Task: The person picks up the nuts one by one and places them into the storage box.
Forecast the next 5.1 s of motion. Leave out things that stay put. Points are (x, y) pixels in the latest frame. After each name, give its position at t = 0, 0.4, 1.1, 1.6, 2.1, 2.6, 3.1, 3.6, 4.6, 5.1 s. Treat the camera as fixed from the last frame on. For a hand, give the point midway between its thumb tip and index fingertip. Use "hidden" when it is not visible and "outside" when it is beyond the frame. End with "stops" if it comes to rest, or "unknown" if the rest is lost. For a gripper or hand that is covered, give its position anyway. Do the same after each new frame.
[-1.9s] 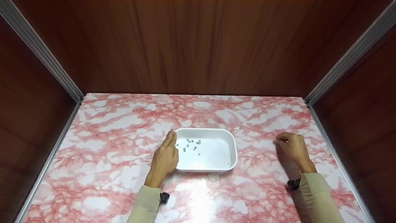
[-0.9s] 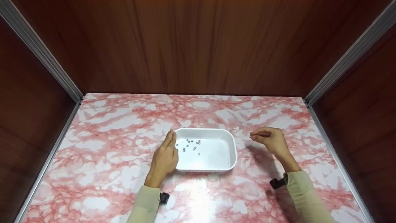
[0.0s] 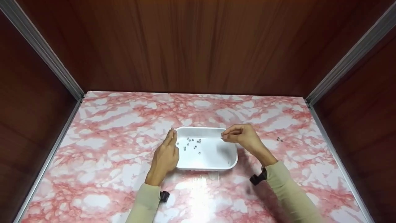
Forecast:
small metal nut: (222, 136) (212, 135) (201, 134) (196, 143) stops
right hand: (226, 133) (217, 131) (205, 129) (202, 132) (204, 131) (219, 128) (243, 128) (268, 133) (283, 139) (284, 140)

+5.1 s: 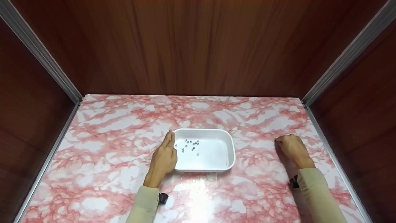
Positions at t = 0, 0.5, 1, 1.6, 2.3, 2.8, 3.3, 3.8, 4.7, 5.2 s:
small metal nut: hidden hidden (276, 140) (268, 133) (243, 135) (226, 135) (212, 133) (201, 135) (187, 149) (187, 149)
right hand: (281, 140) (282, 140) (281, 140) (272, 133) (247, 131) (229, 131) (216, 128) (206, 130) (198, 135) (200, 135)

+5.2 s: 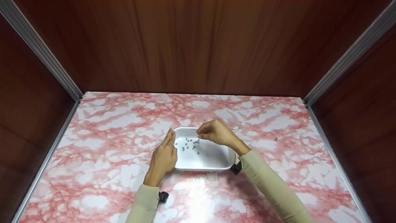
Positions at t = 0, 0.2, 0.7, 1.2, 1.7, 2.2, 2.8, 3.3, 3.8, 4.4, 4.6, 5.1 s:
small metal nut: (276, 139) (276, 139) (276, 139) hidden hidden hidden hidden hidden hidden (267, 140) (265, 136) (249, 137)
right hand: (201, 134) (206, 134) (234, 131) (264, 134) (277, 139) (276, 138) (276, 138) (277, 138) (276, 138) (270, 136) (267, 134) (251, 134)

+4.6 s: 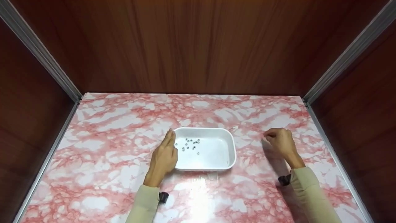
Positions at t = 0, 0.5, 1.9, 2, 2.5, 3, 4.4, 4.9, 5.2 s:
small metal nut: (265, 136) (249, 136) (207, 136) (205, 135) (198, 136) (194, 146) stops
right hand: (267, 133) (251, 134) (210, 132) (208, 132) (200, 133) (200, 133) (240, 127) (262, 129) (270, 133)

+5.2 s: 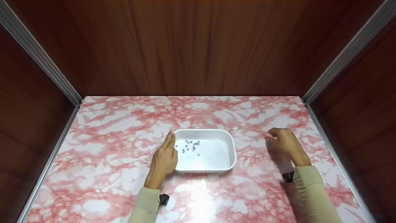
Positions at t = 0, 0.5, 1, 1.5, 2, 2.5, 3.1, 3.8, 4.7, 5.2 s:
small metal nut: hidden hidden hidden hidden hidden (274, 135) (265, 131) (240, 133) (211, 134) (200, 134)
right hand: (270, 134) (278, 136) (277, 135) (277, 136) (277, 136) (277, 135) (267, 129) (243, 129) (213, 130) (203, 131)

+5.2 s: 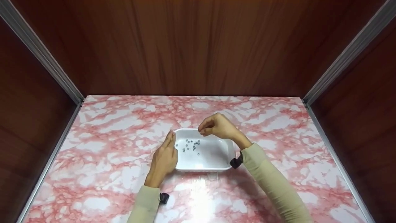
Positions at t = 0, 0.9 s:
small metal nut: (200, 133) (195, 149)

